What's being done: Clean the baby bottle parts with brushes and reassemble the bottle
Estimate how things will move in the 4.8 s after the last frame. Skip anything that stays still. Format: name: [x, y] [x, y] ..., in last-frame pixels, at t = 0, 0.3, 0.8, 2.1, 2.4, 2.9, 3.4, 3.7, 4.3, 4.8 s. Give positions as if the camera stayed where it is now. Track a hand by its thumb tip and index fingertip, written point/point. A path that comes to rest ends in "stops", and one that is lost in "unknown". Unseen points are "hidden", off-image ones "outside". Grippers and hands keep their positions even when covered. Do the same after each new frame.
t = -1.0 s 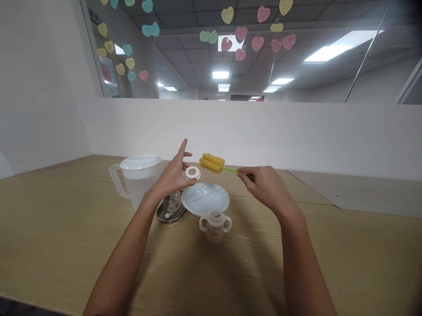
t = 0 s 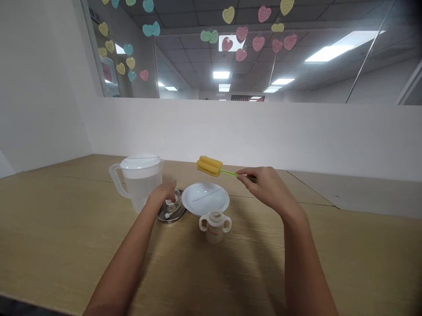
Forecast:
yellow sponge brush with green handle: [222, 170] [220, 171] [219, 172] [225, 174] [226, 174] [230, 170] [233, 163] [222, 170] [218, 178] [209, 178]
baby bottle with white handles: [215, 226] [215, 226] [215, 226] [215, 226] [215, 226] [217, 212] [203, 181] [190, 169] [195, 174] [196, 174]
left hand: [173, 202]/[176, 185] [173, 206]/[175, 192] [176, 208]/[175, 191] [205, 232]/[220, 204] [214, 233]/[219, 218] [212, 222]/[221, 201] [209, 188]/[210, 172] [200, 175]/[195, 159] [197, 179]/[202, 167] [200, 178]/[205, 168]
right hand: [242, 175]/[235, 180] [242, 176]/[234, 180] [241, 177]/[235, 180] [244, 179]/[239, 184] [245, 178]/[239, 182] [249, 176]/[244, 180] [253, 172]/[248, 172] [240, 177]/[235, 178] [235, 180]/[230, 184] [221, 178]/[225, 192]

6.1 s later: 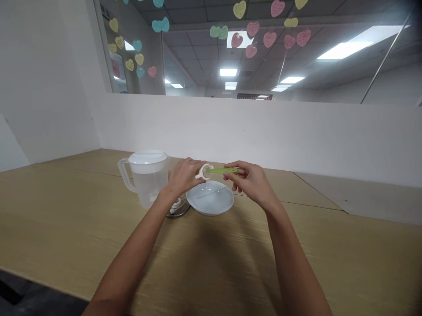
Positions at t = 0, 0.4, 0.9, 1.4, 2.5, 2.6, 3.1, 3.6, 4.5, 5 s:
yellow sponge brush with green handle: [215, 171] [214, 172] [208, 179] [215, 173] [264, 169] [262, 170] [258, 173] [260, 174] [247, 199] [242, 210]
baby bottle with white handles: [202, 172] [199, 172] [201, 175] [201, 174] [202, 183] [199, 179] [208, 182] [211, 180] [233, 227] [232, 226]
left hand: [207, 179]/[209, 169] [205, 180]/[208, 169] [207, 180]/[209, 174] [206, 183]/[208, 171] [197, 182]/[210, 181] [198, 180]/[210, 183] [207, 188]/[213, 176] [213, 183]/[215, 162] [241, 239]/[238, 223] [240, 237]/[239, 222]
right hand: [227, 173]/[224, 172] [231, 169]/[229, 175] [229, 182]/[217, 179] [235, 172]/[225, 170] [310, 167]/[305, 155] [306, 167]/[301, 156] [301, 168]/[295, 158] [300, 171]/[294, 163] [266, 202]/[261, 198] [250, 218]/[250, 216]

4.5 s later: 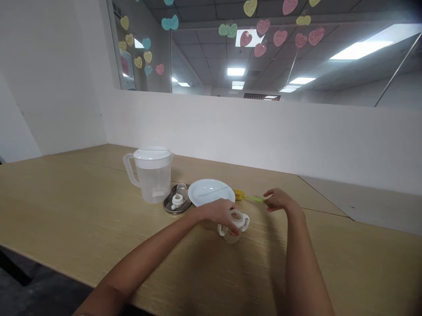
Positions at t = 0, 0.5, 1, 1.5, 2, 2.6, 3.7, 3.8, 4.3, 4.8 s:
yellow sponge brush with green handle: [248, 197] [243, 208] stops
thin wire straw brush: [214, 190] [214, 190] [214, 190] [214, 190] [214, 190] [215, 191] [219, 190] [222, 189] [244, 164] [233, 162]
clear nipple with weighted straw: [175, 206] [175, 206] [175, 206] [175, 206] [175, 206] [175, 206] [185, 189] [186, 188] [192, 163] [209, 176]
left hand: [241, 238]/[238, 221] [239, 236]/[239, 221] [214, 189]/[212, 168] [202, 177]/[202, 166] [201, 178]/[200, 169] [184, 194]/[183, 195] [180, 198]/[182, 199] [179, 197]/[180, 198] [190, 169]/[188, 173] [207, 179]/[207, 181]
right hand: [268, 203]/[263, 198] [251, 218]/[251, 216] [246, 192]/[245, 190] [233, 190]/[230, 184] [233, 192]/[228, 188] [234, 195]/[226, 187] [234, 185]/[230, 183] [236, 182]/[234, 180] [264, 155]/[270, 155] [252, 153]/[257, 142]

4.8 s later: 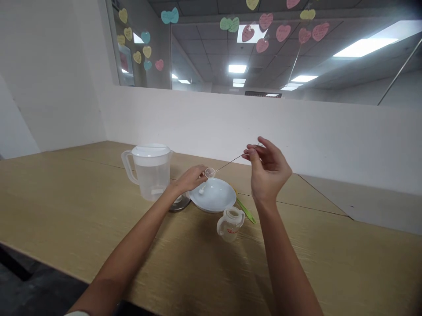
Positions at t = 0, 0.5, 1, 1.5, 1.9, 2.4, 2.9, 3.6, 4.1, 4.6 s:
thin wire straw brush: [234, 160] [228, 161] [224, 161] [225, 160] [226, 162] [224, 163] stops
right hand: [253, 151]/[258, 140] [245, 154]/[249, 143] [243, 154]/[245, 145] [243, 155]/[243, 146] [242, 156]/[242, 146] [242, 157]/[241, 147] [241, 156]/[242, 147] [239, 157]/[238, 148] stops

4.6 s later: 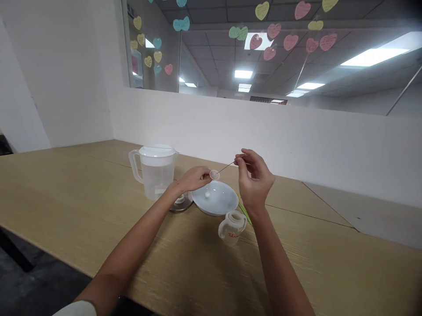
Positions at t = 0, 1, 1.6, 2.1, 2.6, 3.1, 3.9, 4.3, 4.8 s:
thin wire straw brush: [231, 163] [247, 164] [236, 168] [231, 170] [230, 170] [226, 170] [226, 171] [246, 170] [257, 168]
clear nipple with weighted straw: [214, 176] [223, 173] [221, 172] [221, 173] [221, 174] [220, 174] [222, 175] [230, 179] [230, 180]
left hand: [212, 179]/[209, 182] [222, 176]/[219, 183] [220, 173]/[219, 181] [221, 177]/[220, 184] [222, 179]/[220, 185] [221, 179]/[220, 185] [223, 180]/[223, 186] [227, 182]/[226, 190] [225, 181]/[227, 189]
right hand: [242, 161]/[242, 152] [259, 160]/[274, 150] [245, 163]/[258, 155] [238, 165]/[251, 157] [232, 167]/[241, 157] [234, 161]/[234, 156] [233, 167]/[231, 163] [264, 161]/[275, 153] [291, 159]/[297, 157]

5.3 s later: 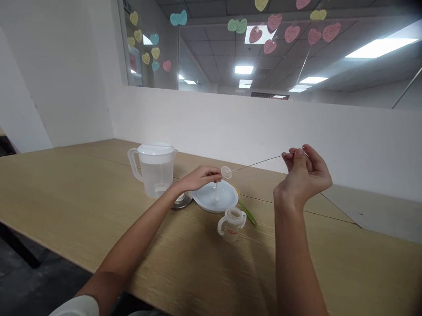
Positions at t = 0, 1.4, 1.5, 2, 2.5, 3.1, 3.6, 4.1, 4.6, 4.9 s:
thin wire straw brush: [262, 162] [246, 164] [243, 165] [233, 168] [225, 167] [255, 162] [285, 161] [268, 162] stops
right hand: [300, 151]/[304, 148] [267, 151]/[276, 146] [262, 152]/[272, 147] [242, 158]/[249, 153] [230, 161]/[229, 162] [275, 151]/[277, 151] [334, 155]/[337, 155] [311, 146]/[312, 148] [309, 147]/[310, 148] [307, 146]/[306, 148]

